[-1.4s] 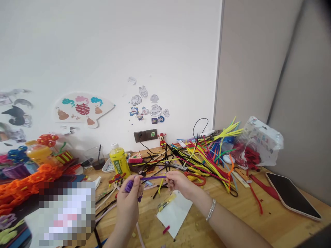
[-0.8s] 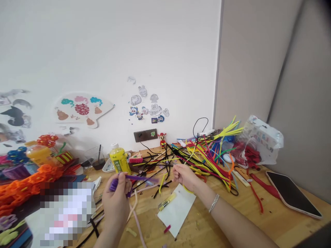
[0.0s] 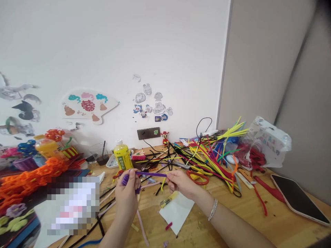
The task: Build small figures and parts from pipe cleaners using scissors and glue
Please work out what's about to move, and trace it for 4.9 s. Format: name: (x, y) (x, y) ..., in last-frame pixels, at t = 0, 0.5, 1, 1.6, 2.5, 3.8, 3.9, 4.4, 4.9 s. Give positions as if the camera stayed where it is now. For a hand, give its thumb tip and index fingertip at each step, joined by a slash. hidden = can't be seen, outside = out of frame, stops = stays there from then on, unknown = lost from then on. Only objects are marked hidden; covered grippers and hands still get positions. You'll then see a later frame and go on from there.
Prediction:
bunch of folded purple pipe cleaners: (126, 180) (134, 181) (147, 185) (149, 189) (147, 186) (146, 185) (146, 185) (144, 184) (143, 184)
purple pipe cleaner: (152, 174) (157, 174) (163, 188) (163, 192) (159, 182) (161, 179) (161, 179) (158, 180) (157, 179)
left hand: (136, 171)/(137, 171) (143, 172)/(144, 176) (157, 178)/(157, 183) (160, 182)/(161, 189) (155, 177)/(157, 181) (155, 175)/(155, 180) (155, 175)/(155, 180) (153, 175)/(154, 179) (153, 174)/(152, 179)
right hand: (167, 173)/(168, 182) (171, 166)/(170, 171) (164, 178)/(163, 178) (163, 188)/(164, 194) (161, 183)/(159, 190) (166, 171)/(167, 184) (165, 172)/(167, 184) (162, 176)/(164, 185) (162, 177)/(164, 187)

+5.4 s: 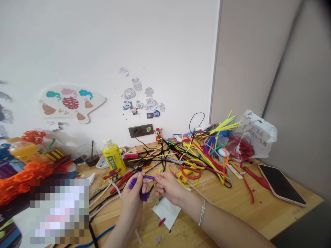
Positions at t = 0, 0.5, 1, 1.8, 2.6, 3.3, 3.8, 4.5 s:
bunch of folded purple pipe cleaners: (134, 184) (137, 184) (131, 185) (129, 182) (130, 183) (132, 182) (114, 179) (131, 181)
purple pipe cleaner: (149, 178) (146, 186) (142, 195) hidden hidden hidden hidden hidden
purple pipe cleaner: hidden hidden hidden hidden (207, 143) (167, 128) (126, 176) (144, 191)
left hand: (144, 174)/(144, 178) (143, 175)/(145, 176) (138, 174)/(141, 188) (139, 171)/(136, 186) (141, 172)/(139, 186) (141, 172)/(145, 174) (123, 169)/(125, 166) (138, 171)/(140, 171)
right hand: (154, 174)/(157, 182) (147, 188)/(153, 191) (145, 196)/(147, 206) (216, 153)/(214, 151) (208, 147)/(207, 149) (180, 157)/(181, 157) (165, 201)/(162, 201) (169, 166)/(168, 164)

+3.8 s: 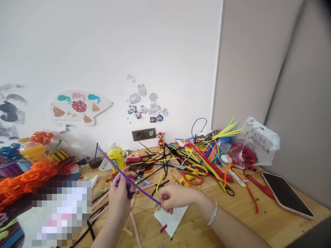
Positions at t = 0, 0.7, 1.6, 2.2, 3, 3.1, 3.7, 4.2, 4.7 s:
bunch of folded purple pipe cleaners: (118, 182) (134, 184) (146, 189) (141, 189) (133, 189) (133, 189) (135, 187) (141, 190) (143, 193)
purple pipe cleaner: (129, 179) (147, 195) (160, 196) (159, 183) (154, 210) (154, 210) (155, 210) (159, 212) (162, 209)
left hand: (128, 171)/(129, 168) (142, 174)/(143, 175) (156, 180)/(157, 185) unknown
right hand: (167, 207)/(164, 207) (171, 171)/(170, 169) (166, 170)/(160, 169) (159, 189)/(152, 180) (155, 193)/(148, 177) (155, 194)/(147, 179) (160, 197)/(147, 182) (156, 184)/(151, 193) (155, 184)/(154, 196)

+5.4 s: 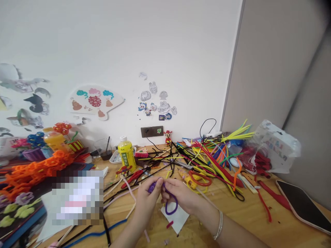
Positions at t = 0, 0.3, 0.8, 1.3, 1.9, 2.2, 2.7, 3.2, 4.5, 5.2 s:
bunch of folded purple pipe cleaners: (153, 187) (146, 185) (137, 179) (138, 179) (137, 179) (136, 179) (137, 182) (144, 184) (152, 187) (150, 186)
purple pipe cleaner: (171, 201) (161, 183) (160, 174) (161, 173) (161, 173) (161, 172) (160, 170) (167, 172) (164, 184) (165, 181)
left hand: (163, 179)/(164, 184) (156, 174)/(157, 181) (147, 170)/(149, 174) (146, 169)/(148, 174) (146, 169)/(148, 174) (145, 168)/(147, 173) (145, 169)/(145, 175) (153, 172)/(153, 177) (162, 178)/(165, 184) (160, 177)/(161, 181)
right hand: (164, 183)/(164, 192) (165, 182)/(168, 192) (173, 172)/(176, 181) (174, 170)/(176, 179) (175, 171)/(178, 179) (175, 169)/(177, 177) (177, 166)/(178, 172) (178, 166)/(175, 166) (166, 181)/(163, 186) (169, 178)/(170, 186)

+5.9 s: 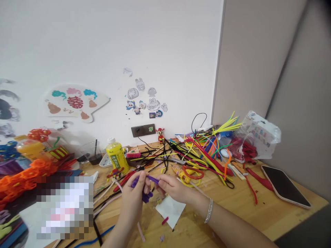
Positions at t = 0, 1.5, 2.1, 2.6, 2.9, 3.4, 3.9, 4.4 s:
purple pipe cleaner: (154, 180) (148, 190) hidden hidden hidden hidden hidden hidden
purple pipe cleaner: hidden hidden hidden hidden hidden (206, 147) (176, 153) (144, 180)
left hand: (146, 173)/(148, 176) (146, 177)/(142, 166) (151, 175)/(152, 175) (149, 172)/(149, 177) (148, 172)/(148, 177) (150, 173)/(150, 179) (152, 172)/(155, 172) (144, 169)/(148, 167)
right hand: (158, 181)/(157, 190) (151, 193)/(151, 199) (164, 174)/(163, 176) (206, 153)/(206, 151) (206, 155)/(205, 153) (204, 146)/(203, 146) (176, 164)/(172, 164) (152, 223)/(151, 228)

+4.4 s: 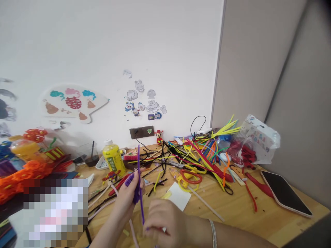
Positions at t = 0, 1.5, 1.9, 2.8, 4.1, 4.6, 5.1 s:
bunch of folded purple pipe cleaners: (131, 181) (142, 189) (144, 192) (142, 189) (118, 182) stops
purple pipe cleaner: (140, 185) (158, 186) (173, 201) (168, 195) (149, 176) stops
left hand: (141, 173)/(145, 171) (156, 185)/(155, 186) (158, 189)/(158, 191) (156, 184)/(154, 187) (133, 172)/(130, 176) stops
right hand: (147, 232)/(146, 237) (157, 187)/(160, 197) (158, 191)/(161, 196) (157, 191)/(160, 197) (167, 177)/(173, 186) (165, 178)/(171, 187) (165, 179)/(171, 187)

